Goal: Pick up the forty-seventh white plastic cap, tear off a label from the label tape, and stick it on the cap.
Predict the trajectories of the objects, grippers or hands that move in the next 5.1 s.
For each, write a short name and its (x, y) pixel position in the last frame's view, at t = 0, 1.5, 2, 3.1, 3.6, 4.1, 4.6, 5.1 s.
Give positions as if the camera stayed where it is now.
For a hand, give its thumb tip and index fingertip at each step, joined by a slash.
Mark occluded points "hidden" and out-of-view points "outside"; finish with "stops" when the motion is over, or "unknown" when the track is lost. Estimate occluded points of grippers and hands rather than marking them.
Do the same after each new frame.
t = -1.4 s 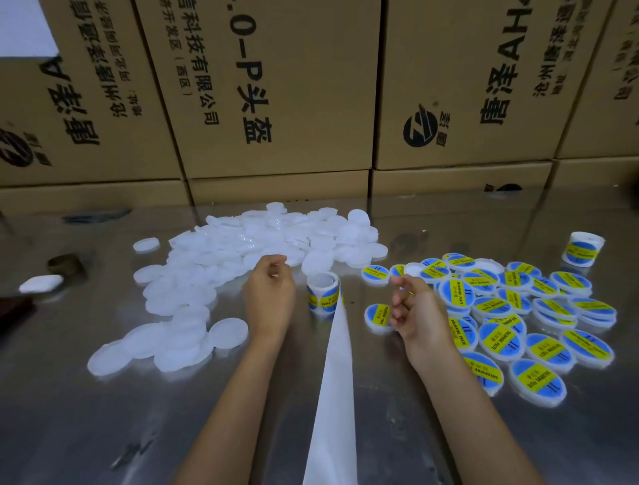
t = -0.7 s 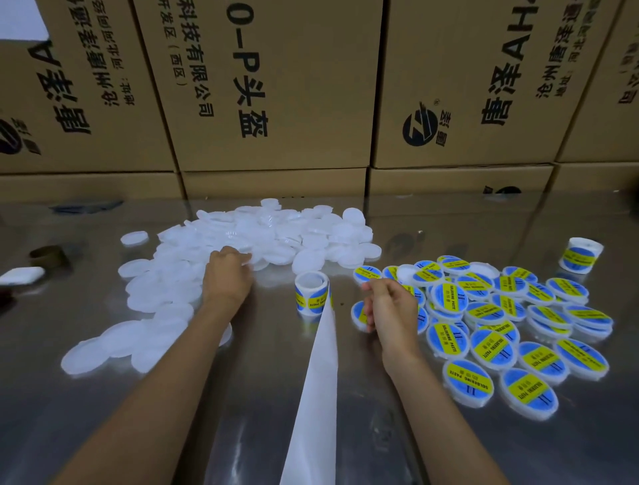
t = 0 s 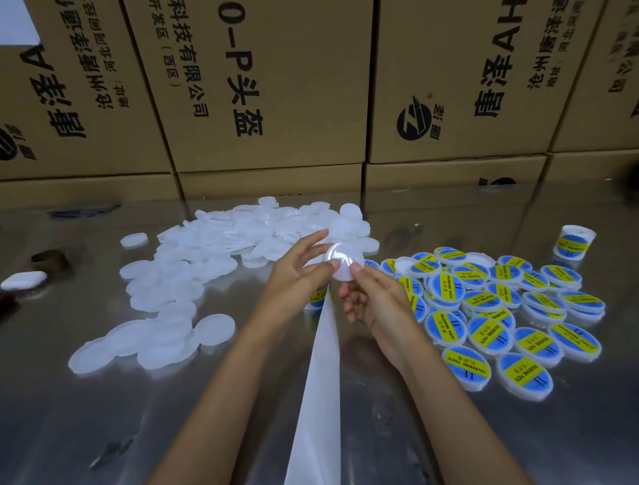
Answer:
white plastic cap: (343, 261) (301, 273) (310, 269) (334, 272) (337, 276) (334, 272) (339, 270) (342, 282)
label tape roll with white backing strip: (323, 385) (296, 380) (278, 388) (288, 385) stops
round blue and yellow label: hidden (325, 304) (308, 311) (336, 273) (340, 277) (335, 273) (339, 270) (342, 282)
left hand: (336, 264)/(336, 238) (296, 277)/(309, 252) (307, 269)/(314, 245) (313, 276)/(336, 250) (323, 278)/(339, 252) (325, 274)/(338, 248) (324, 268)/(340, 245) (337, 285)/(330, 254)
right hand: (351, 264)/(340, 277) (319, 301)/(338, 302) (320, 314)/(324, 313) (331, 272)/(352, 271) (332, 274)/(355, 274) (330, 271)/(353, 279) (334, 264)/(354, 292) (366, 262)/(356, 280)

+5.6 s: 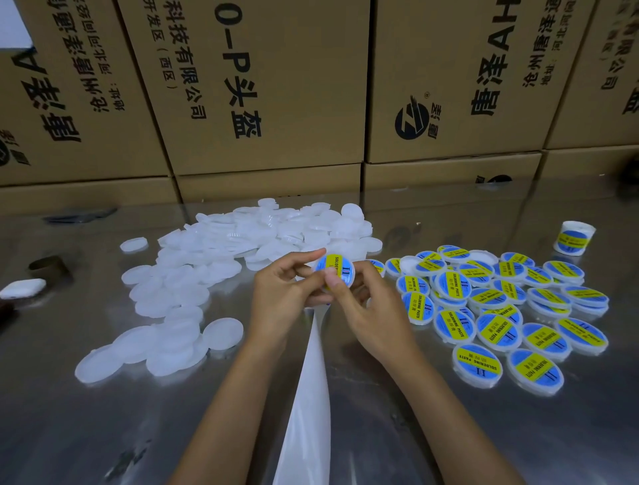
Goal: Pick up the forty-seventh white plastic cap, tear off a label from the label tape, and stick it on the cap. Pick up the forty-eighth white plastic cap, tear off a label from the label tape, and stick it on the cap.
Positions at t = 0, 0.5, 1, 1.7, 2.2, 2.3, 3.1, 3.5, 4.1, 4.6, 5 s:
white plastic cap: (334, 272) (342, 284) (330, 288) (348, 288) (339, 283) (338, 284) (431, 270) (447, 294) stops
label tape roll with white backing strip: (313, 390) (313, 390) (313, 390) (313, 390) (313, 390) (313, 390) (313, 390) (313, 390) (335, 384) (337, 370) (336, 378)
round blue and yellow label: (334, 272) (342, 284) (330, 288) (348, 288) (339, 283) (338, 284) (431, 270) (447, 294) stops
left hand: (329, 272)/(325, 252) (345, 281)/(341, 265) (328, 264)/(331, 270) (351, 297)/(350, 263) (328, 261)/(337, 258) (330, 262)/(341, 258) (299, 266)/(310, 256) (300, 272)/(306, 255) (308, 285)/(313, 267) (308, 264)/(311, 250) (291, 248)/(300, 238)
right hand: (332, 273)/(338, 277) (356, 269)/(367, 304) (321, 288)/(343, 300) (368, 260)/(361, 300) (325, 288)/(361, 309) (327, 286)/(357, 310) (417, 273)/(400, 273) (377, 272)/(370, 270) (356, 278)/(363, 270) (366, 277)/(370, 272) (366, 273)/(366, 270)

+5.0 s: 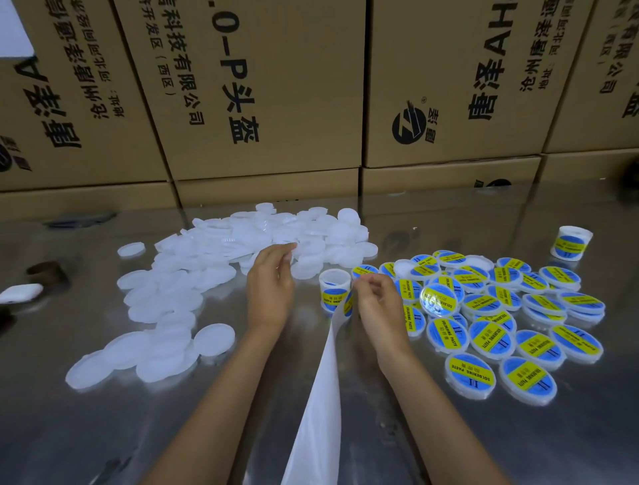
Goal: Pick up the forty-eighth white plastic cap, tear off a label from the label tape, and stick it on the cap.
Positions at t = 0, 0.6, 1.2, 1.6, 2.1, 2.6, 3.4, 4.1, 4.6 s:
white plastic cap: (284, 254) (338, 275) (309, 272) (311, 275) (311, 273) (310, 274) (343, 275) (352, 278) (359, 274)
round blue and yellow label: hidden hidden hidden (339, 303) (343, 304) (336, 317) (356, 278) (355, 279) (359, 274)
left hand: (283, 254)/(292, 243) (344, 277)/(349, 251) (312, 277)/(310, 251) (339, 286)/(316, 255) (342, 289)/(316, 253) (325, 288)/(309, 254) (324, 272)/(346, 253) (342, 274)/(359, 253) (340, 265)/(358, 250)
right hand: (358, 279)/(358, 276) (357, 269)/(348, 280) (352, 304)/(351, 282) (335, 304)/(344, 293) (338, 302)/(355, 300) (337, 329)/(345, 323) (351, 274)/(370, 272) (347, 276)/(371, 276) (346, 269)/(377, 293)

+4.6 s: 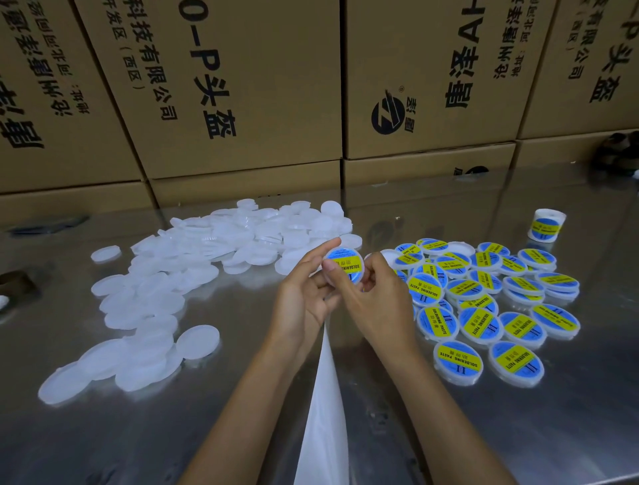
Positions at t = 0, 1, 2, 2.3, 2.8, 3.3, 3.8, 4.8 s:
white plastic cap: (343, 266) (332, 269) (339, 278) (340, 285) (340, 280) (328, 282) (336, 277) (392, 283)
round blue and yellow label: (343, 266) (332, 269) (339, 278) (339, 285) (339, 280) (327, 282) (335, 277) hidden
left hand: (324, 258)/(342, 242) (325, 267)/(312, 268) (328, 271)/(329, 262) (328, 265)/(335, 267) (345, 285)/(333, 265) (318, 259)/(311, 274) (338, 285)/(323, 253) (266, 260)/(275, 269)
right hand: (330, 262)/(362, 284) (331, 263)/(339, 289) (328, 266)/(349, 297) (341, 265)/(353, 305) (350, 255)/(348, 297) (313, 277)/(334, 303) (347, 257)/(349, 297) (389, 270)/(381, 267)

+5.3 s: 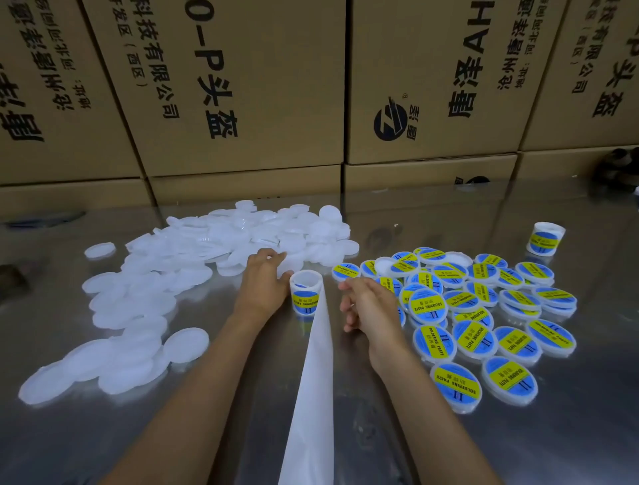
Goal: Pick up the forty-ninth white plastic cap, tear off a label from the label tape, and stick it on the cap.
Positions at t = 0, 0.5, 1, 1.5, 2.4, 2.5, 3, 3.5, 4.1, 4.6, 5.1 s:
white plastic cap: hidden (261, 249) (295, 290) (285, 281) (304, 275) (305, 275) (305, 266) (328, 271) (328, 270) (331, 268) (329, 277)
label tape roll with white backing strip: (316, 382) (316, 382) (319, 388) (308, 393) (299, 395) (299, 395) (318, 393) stops
round blue and yellow label: hidden hidden hidden (308, 301) (317, 305) (316, 309) (335, 275) (334, 274) (332, 270) (331, 268) (329, 277)
left hand: (287, 269)/(280, 252) (266, 250)/(264, 253) (286, 277)/(292, 277) (274, 273)/(277, 272) (293, 267)/(292, 268) (292, 267)/(292, 268) (296, 267)/(302, 256) (319, 269)/(338, 270) (319, 269)/(336, 274) (318, 267)/(340, 266) (323, 284)/(327, 253)
right hand: (350, 286)/(338, 289) (340, 288)/(333, 285) (336, 291)/(329, 277) (310, 303)/(321, 286) (311, 310)/(331, 307) (313, 315)/(327, 313) (331, 278)/(339, 277) (328, 272)/(348, 275) (325, 271)/(346, 274) (322, 268)/(346, 289) (350, 264)/(348, 306)

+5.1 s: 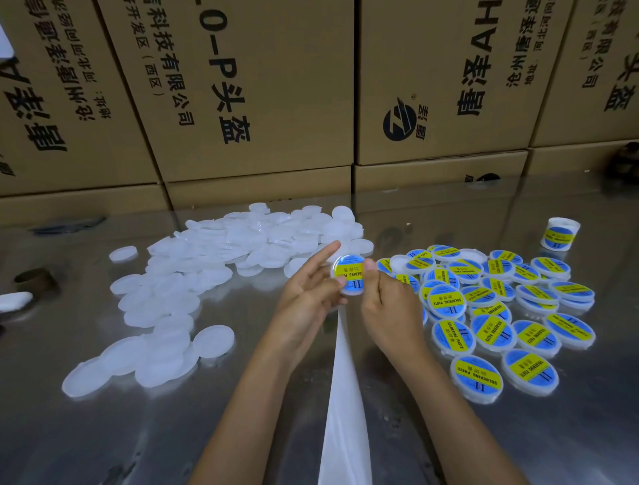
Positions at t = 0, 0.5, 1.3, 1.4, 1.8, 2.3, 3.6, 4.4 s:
white plastic cap: (349, 274) (335, 272) (341, 275) (341, 276) (343, 281) (354, 283) (333, 284) (404, 266)
round blue and yellow label: (349, 274) (335, 272) (341, 275) (341, 276) (343, 281) (354, 283) (333, 284) (404, 266)
left hand: (344, 280)/(347, 250) (328, 271)/(318, 265) (344, 280)/(336, 257) (342, 277)/(334, 260) (334, 274)/(332, 271) (344, 281)/(345, 268) (341, 272)/(337, 267) (277, 289)/(279, 273)
right hand: (369, 261)/(369, 302) (329, 277)/(353, 300) (358, 266)/(355, 303) (357, 266)/(356, 305) (338, 272)/(358, 299) (369, 266)/(376, 310) (352, 268)/(346, 304) (403, 273)/(382, 278)

